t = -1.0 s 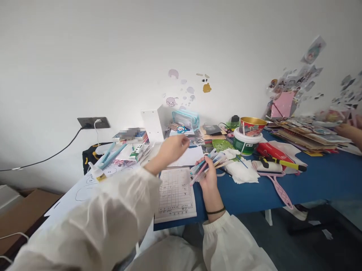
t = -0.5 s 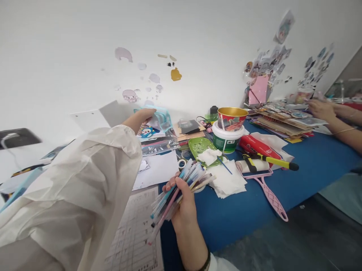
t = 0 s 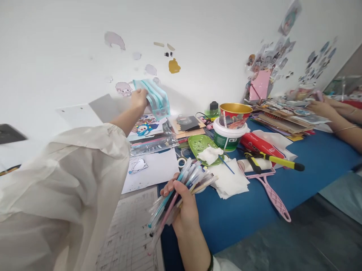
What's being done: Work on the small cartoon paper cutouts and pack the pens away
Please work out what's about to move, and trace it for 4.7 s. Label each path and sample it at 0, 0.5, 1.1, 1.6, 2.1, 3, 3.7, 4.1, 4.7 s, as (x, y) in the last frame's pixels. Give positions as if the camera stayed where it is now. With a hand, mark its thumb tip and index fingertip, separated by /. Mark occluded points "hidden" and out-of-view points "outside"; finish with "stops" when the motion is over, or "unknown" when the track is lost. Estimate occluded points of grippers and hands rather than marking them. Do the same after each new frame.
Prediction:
light blue mesh pencil case: (154, 98) (40, 181) outside outside outside outside outside outside outside
bunch of pastel pens: (180, 192) (175, 199) (173, 226) (177, 221) (165, 207) (168, 230) (178, 212) hidden (122, 189)
left hand: (143, 90)/(145, 93) (28, 152)/(32, 174) (94, 239)/outside (92, 243)/(97, 262) (136, 230)/(144, 211) (130, 206)/(136, 206) (39, 246)/(67, 233) (79, 235)/(88, 230) outside/(88, 258)
right hand: (175, 183)/(176, 179) (167, 191)/(169, 187) (154, 223)/(160, 219) (158, 220)/(164, 210) (154, 219)/(160, 212) (147, 239)/(155, 221) (165, 217)/(165, 209) unknown

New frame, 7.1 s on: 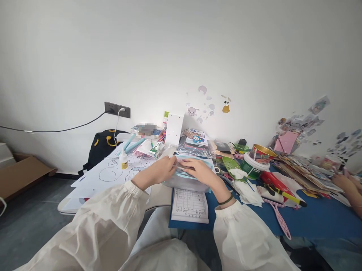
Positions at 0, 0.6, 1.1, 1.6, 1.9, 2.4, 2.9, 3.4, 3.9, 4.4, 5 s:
light blue mesh pencil case: (188, 177) (191, 173) (190, 174) (189, 174) (188, 175) (188, 173) (182, 173) (183, 171) (187, 172) (192, 172) (194, 172)
left hand: (176, 165)/(176, 167) (184, 167)/(184, 170) (185, 163)/(183, 169) (185, 165)/(184, 167) (182, 164)/(182, 168) (175, 164)/(175, 163) (167, 162)/(161, 171) (170, 161)/(161, 166) (186, 151)/(182, 153) (183, 161)/(182, 159) (178, 161)/(182, 161)
right hand: (184, 170)/(177, 163) (186, 172)/(179, 170) (205, 169)/(198, 167) (198, 161)/(196, 159) (195, 158)/(194, 159) (186, 157)/(185, 157) (187, 156)/(185, 157) (187, 156)/(185, 157) (186, 157)/(184, 157) (224, 162)/(220, 163) (213, 165)/(212, 161)

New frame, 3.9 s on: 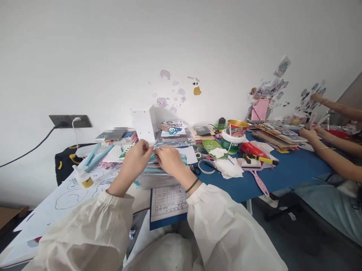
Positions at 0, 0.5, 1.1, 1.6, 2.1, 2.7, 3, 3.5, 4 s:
light blue mesh pencil case: (160, 170) (167, 168) (169, 168) (169, 167) (165, 170) (157, 172) (164, 169) (167, 168) (167, 167)
single pale pink pen: hidden hidden hidden (199, 146) (160, 152) hidden hidden hidden hidden
left hand: (152, 149)/(148, 152) (154, 160)/(154, 158) (149, 162)/(154, 160) (148, 163)/(154, 160) (149, 166)/(146, 168) (145, 170)/(143, 161) (150, 169)/(153, 169) (152, 164)/(148, 167) (158, 167)/(149, 171)
right hand: (157, 155)/(156, 156) (202, 147)/(200, 149) (194, 153)/(193, 149) (199, 137)/(202, 138) (164, 132)/(165, 134) (156, 165)/(155, 164) (204, 156)/(203, 160) (210, 166)/(210, 167) (209, 158)/(210, 158)

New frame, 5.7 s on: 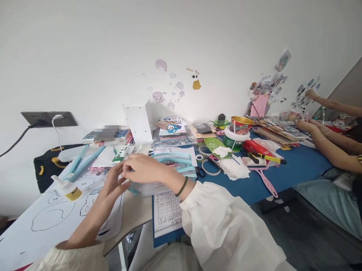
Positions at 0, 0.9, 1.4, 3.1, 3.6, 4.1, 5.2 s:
light blue mesh pencil case: (165, 170) (165, 173) (168, 173) hidden (176, 119) hidden (175, 120)
clear plastic bag of craft supplies: (107, 159) (107, 159) (107, 159) (107, 159) (107, 159) (107, 159) (115, 150)
right hand: (124, 173)/(130, 177) (178, 164)/(187, 169) (196, 169)/(199, 174) unknown

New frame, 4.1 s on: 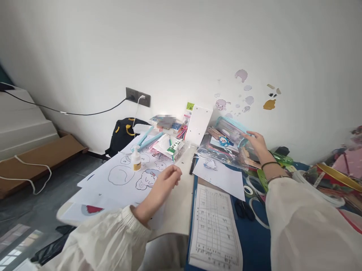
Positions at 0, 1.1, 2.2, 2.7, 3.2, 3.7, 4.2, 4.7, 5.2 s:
white glue bottle with green label: (175, 146) hidden (164, 147) (170, 136) (175, 140) (160, 130) (159, 128) (156, 129) (153, 130)
clear plastic bag of craft supplies: (166, 148) (175, 140) (195, 154) (188, 148) (159, 147) (169, 138) (168, 137) stops
slim black pen-like tool: (192, 166) hidden (221, 165) (210, 164) (188, 165) (240, 169) hidden hidden hidden
left hand: (181, 173)/(179, 179) (174, 145)/(172, 147) (166, 151)/(170, 146) (169, 147)/(166, 134) (180, 157)/(181, 142) (164, 151)/(170, 133) (164, 149)/(170, 132) (162, 150)/(166, 133) (160, 151)/(162, 132)

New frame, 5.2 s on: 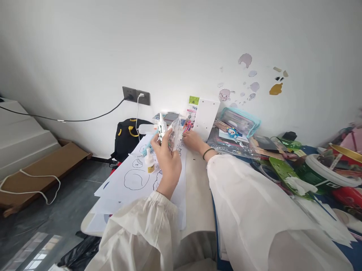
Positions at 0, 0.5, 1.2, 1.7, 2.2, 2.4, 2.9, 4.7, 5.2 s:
white glue bottle with green label: (162, 129) (162, 129) (166, 128) (167, 128) (164, 126) (187, 135) (185, 143) (181, 145) (181, 145)
clear plastic bag of craft supplies: (175, 133) (175, 133) (178, 133) (179, 134) (176, 131) (184, 140) (168, 147) (176, 148) (176, 148)
left hand: (172, 150)/(172, 130) (171, 149)/(172, 129) (176, 149)/(176, 131) (175, 149)/(177, 131) (170, 145)/(175, 129) (181, 150)/(191, 140) (187, 160)/(188, 148) unknown
right hand: (185, 140)/(184, 142) (187, 138)/(186, 140) (255, 138)/(251, 139) (249, 144)/(244, 141) (254, 158)/(248, 158) (253, 161)/(247, 162) (252, 164)/(246, 164) (250, 165)/(246, 165) (246, 156)/(241, 156)

